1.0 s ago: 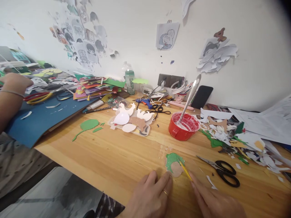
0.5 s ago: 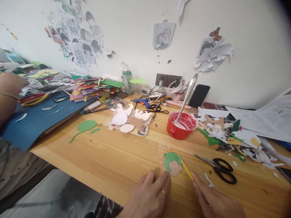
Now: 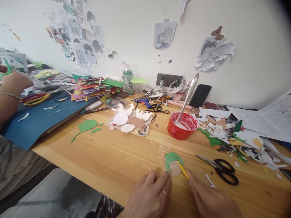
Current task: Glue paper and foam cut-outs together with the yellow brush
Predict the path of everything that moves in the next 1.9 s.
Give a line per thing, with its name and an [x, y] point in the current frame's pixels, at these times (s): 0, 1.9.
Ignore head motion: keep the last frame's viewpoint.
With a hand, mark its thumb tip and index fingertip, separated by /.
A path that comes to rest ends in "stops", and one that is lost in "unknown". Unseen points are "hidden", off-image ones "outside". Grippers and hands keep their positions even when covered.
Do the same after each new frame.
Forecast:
yellow brush: [183, 170] [188, 167]
right hand: [197, 186]/[189, 172] [199, 175]/[189, 167]

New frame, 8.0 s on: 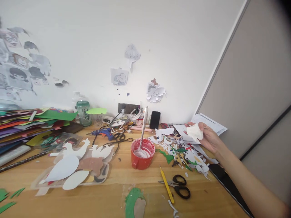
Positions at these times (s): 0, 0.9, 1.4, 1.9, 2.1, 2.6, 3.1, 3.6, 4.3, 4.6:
white tissue: [195, 133] [159, 175] [130, 210] [131, 199] [140, 181] [142, 195] [145, 181] [141, 183] [137, 197] [136, 202]

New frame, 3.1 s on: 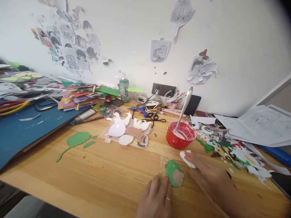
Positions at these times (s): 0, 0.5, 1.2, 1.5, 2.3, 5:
white tissue: [187, 159] [182, 159] [179, 169] [180, 172] [177, 163] hidden
left hand: [166, 193]/[169, 181] [166, 192]/[170, 180] [160, 188]/[165, 175] [146, 185]/[156, 172] [146, 179]/[155, 173] [173, 164]/[174, 163]
right hand: [196, 168]/[183, 158] [193, 166]/[180, 162] [193, 176]/[176, 167] [191, 177]/[177, 170] [188, 171]/[173, 164] unknown

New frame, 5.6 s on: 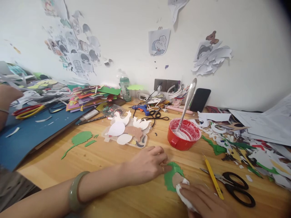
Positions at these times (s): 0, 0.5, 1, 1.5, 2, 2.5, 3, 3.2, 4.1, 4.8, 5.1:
white tissue: hidden [184, 166] [175, 165] [183, 178] [184, 179] [185, 179] [185, 179] [185, 179] [202, 181] [175, 167] [180, 164]
left hand: [167, 169]/[169, 167] [165, 173]/[166, 171] [165, 173]/[166, 171] [166, 166]/[169, 167] [168, 168]/[172, 166] [169, 166]/[173, 166] [172, 164]/[170, 167] [169, 165]/[168, 165] [173, 204]/[171, 199] [162, 192]/[158, 192] [162, 191]/[157, 191]

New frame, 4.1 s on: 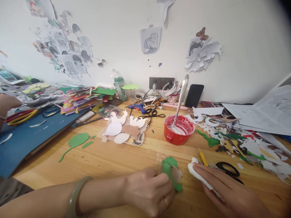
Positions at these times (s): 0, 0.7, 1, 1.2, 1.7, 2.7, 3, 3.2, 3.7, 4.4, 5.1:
white tissue: [196, 171] [164, 160] [167, 157] [156, 165] [164, 162] [164, 162] [163, 185] [151, 180] [162, 185] [169, 159] [190, 163]
green and tan head cut-out: [172, 173] [172, 175] [172, 175] [171, 178] [172, 175] [172, 174] [173, 174] [170, 168] [171, 172] [172, 175] [172, 174]
left hand: [170, 195]/[168, 191] [160, 186]/[157, 185] [160, 184]/[155, 185] [159, 184]/[157, 183] [159, 184]/[157, 182] [159, 185]/[158, 182] [159, 185]/[158, 182] [159, 185]/[157, 182] [159, 186]/[159, 181] [159, 186]/[161, 180] [157, 173]/[157, 175]
right hand: [211, 185]/[195, 170] [182, 167]/[167, 165] [181, 170]/[172, 164] [177, 172]/[169, 167] [178, 169]/[171, 165] [179, 170]/[172, 167] [184, 195]/[174, 193] [176, 194]/[167, 190] [189, 193]/[177, 195] [184, 164]/[174, 163] [178, 191]/[175, 181]

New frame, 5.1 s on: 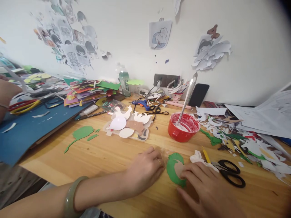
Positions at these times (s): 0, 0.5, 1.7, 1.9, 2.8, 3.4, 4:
green and tan head cut-out: [176, 168] [175, 168] [176, 169] [176, 169] [178, 170] [183, 169] [180, 168]
left hand: [163, 167]/[162, 169] [161, 168]/[162, 171] [162, 161]/[168, 163] [165, 159]/[168, 160] [171, 163]/[173, 164] [182, 157]/[179, 153] [179, 154]/[177, 149]
right hand: [182, 184]/[180, 175] [181, 179]/[180, 181] [187, 167]/[181, 164] [184, 164]/[179, 164] [183, 164]/[178, 163] [196, 160]/[196, 167] [198, 146]/[192, 141]

